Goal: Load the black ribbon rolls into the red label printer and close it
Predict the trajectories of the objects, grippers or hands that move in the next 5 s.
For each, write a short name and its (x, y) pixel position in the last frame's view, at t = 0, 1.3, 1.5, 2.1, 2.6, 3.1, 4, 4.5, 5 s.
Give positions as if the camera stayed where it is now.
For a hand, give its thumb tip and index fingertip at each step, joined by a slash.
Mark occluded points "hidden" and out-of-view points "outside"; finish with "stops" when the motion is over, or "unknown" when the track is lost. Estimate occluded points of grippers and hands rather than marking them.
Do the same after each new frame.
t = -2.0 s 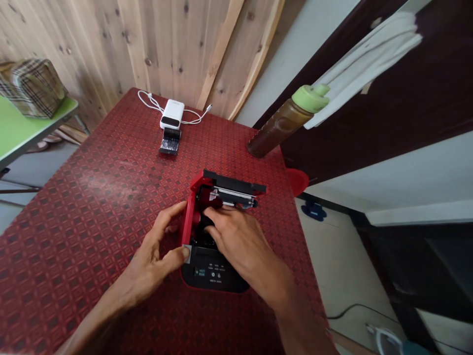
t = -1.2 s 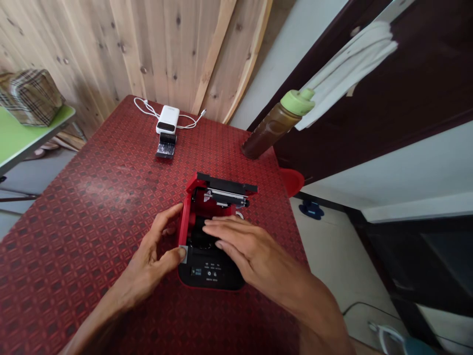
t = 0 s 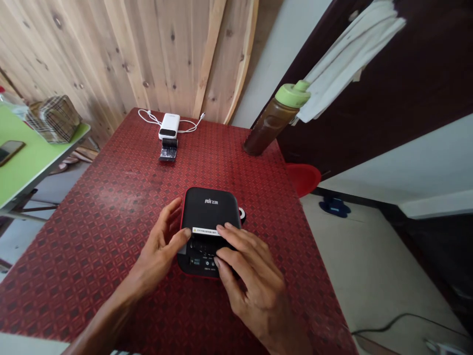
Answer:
black ribbon roll with white core: hidden hidden hidden (205, 224) (203, 220) (207, 219) (280, 258) (236, 262) (237, 259)
left hand: (193, 223)/(185, 199) (185, 234)/(185, 208) (185, 233)/(185, 208) (183, 231)/(184, 208) stops
right hand: (225, 255)/(216, 255) (230, 274)/(238, 246) (231, 275)/(241, 248) (242, 264)/(246, 237) (205, 217)/(194, 216) (210, 220)/(202, 219) (277, 267)/(272, 250) (244, 271)/(234, 245) (240, 225)/(240, 211)

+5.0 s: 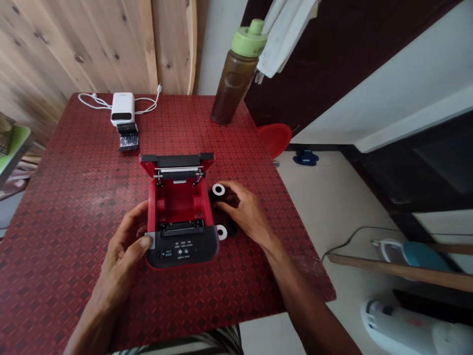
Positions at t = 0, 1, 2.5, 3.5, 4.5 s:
black ribbon roll with white core: (217, 193) (177, 208) hidden hidden (179, 211)
left hand: (151, 230)/(151, 202) (151, 233)/(154, 204) (157, 213)/(152, 202) (156, 228)/(151, 201) (157, 232)/(153, 204)
right hand: (218, 202)/(216, 188) (190, 210)/(178, 212) (197, 242)/(183, 238) (206, 249)/(198, 231) (206, 257)/(228, 226)

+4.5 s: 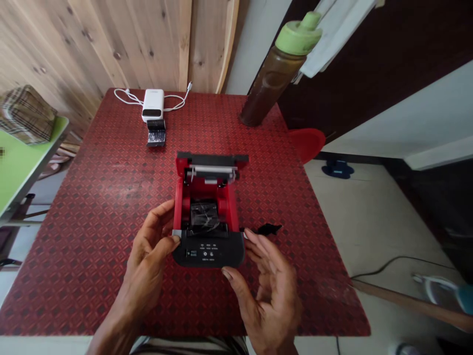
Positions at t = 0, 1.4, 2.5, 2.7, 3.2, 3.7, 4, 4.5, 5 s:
black ribbon roll with white core: hidden hidden (243, 242) (243, 242) (243, 243) (243, 241) (242, 241) (243, 244) (257, 253)
black ribbon roll with white core: (205, 212) (206, 206) (240, 201) stops
left hand: (182, 231)/(178, 202) (170, 232)/(174, 204) stops
right hand: (229, 263)/(256, 236) (210, 210)/(202, 207) (252, 206)/(249, 185) (268, 222)/(260, 214) (244, 245)/(234, 230) (243, 246)/(237, 226) (239, 242)/(247, 232) (238, 246)/(241, 237) (252, 257)/(254, 240)

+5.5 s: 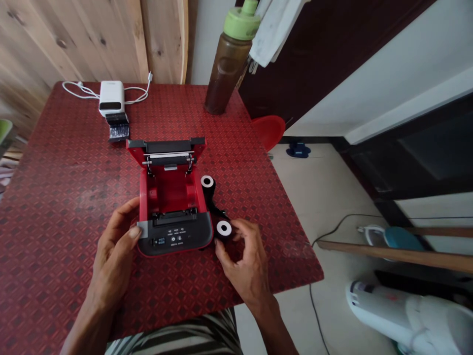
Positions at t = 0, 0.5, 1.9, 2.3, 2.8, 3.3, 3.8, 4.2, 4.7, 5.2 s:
red and black label printer: (174, 205) (174, 206) (174, 205) (175, 206) (173, 205) (164, 206) (173, 206) (171, 205) (174, 206) (175, 207)
black ribbon roll with white core: (223, 232) (245, 242) (168, 196) (170, 199) (161, 199) (169, 201) hidden hidden hidden hidden
left hand: (140, 221)/(141, 199) (140, 221)/(142, 200) (140, 224)/(144, 202) (140, 224)/(144, 203) (136, 222)/(142, 201) (118, 146)/(139, 150) (151, 203)/(141, 176) (151, 205)/(143, 180) (145, 219)/(143, 193) (147, 220)/(143, 194)
right hand: (223, 236)/(228, 223) (238, 244)/(235, 230) (178, 197)/(157, 202) (176, 210)/(176, 225) (171, 204)/(165, 215) (189, 227)/(175, 229) (192, 234)/(177, 231) (190, 224)/(179, 211) (205, 238)/(210, 205) (196, 245)/(217, 210)

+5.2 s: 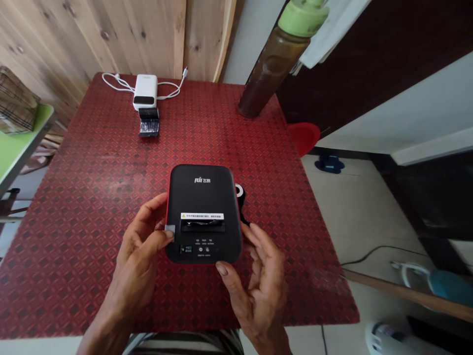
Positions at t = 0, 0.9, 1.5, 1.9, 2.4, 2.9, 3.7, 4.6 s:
black ribbon roll with white core: hidden (199, 208) (197, 202) (195, 201) (280, 235) (237, 238) (238, 238) hidden
black ribbon roll with white core: (239, 195) (239, 195) (239, 195) (239, 195) (239, 195) (239, 195) (236, 194) (195, 200)
left hand: (175, 224)/(170, 195) (171, 232)/(169, 199) (169, 234)/(168, 199) (170, 234)/(168, 200) (167, 234)/(165, 200) (167, 233)/(166, 199) (169, 233)/(167, 200) (171, 235)/(168, 200)
right hand: (220, 258)/(250, 226) (224, 260)/(244, 225) (197, 201)/(187, 202) (197, 202)/(191, 206) (268, 239)/(279, 230) (238, 241)/(235, 226) (233, 199)/(228, 185) (206, 203)/(197, 207)

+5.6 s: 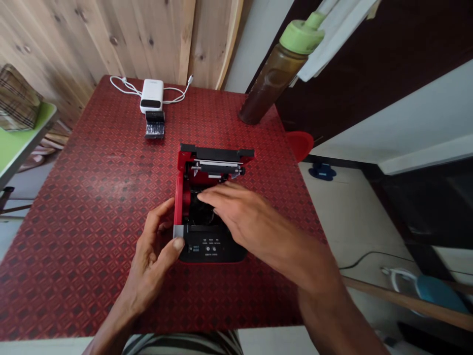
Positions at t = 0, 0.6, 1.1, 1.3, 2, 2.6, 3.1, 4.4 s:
left hand: (181, 233)/(176, 201) (162, 227)/(166, 198) (192, 147)/(193, 160) (195, 181)/(186, 159) (192, 208)/(181, 182) (179, 228)/(176, 198) (182, 225)/(177, 196) (180, 233)/(177, 204)
right hand: (219, 206)/(194, 209) (217, 214)/(213, 225) (231, 240)/(217, 237) (234, 242)/(218, 237) (219, 241)/(221, 211) (226, 263)/(256, 231) (223, 255)/(250, 229) (200, 196)/(190, 197)

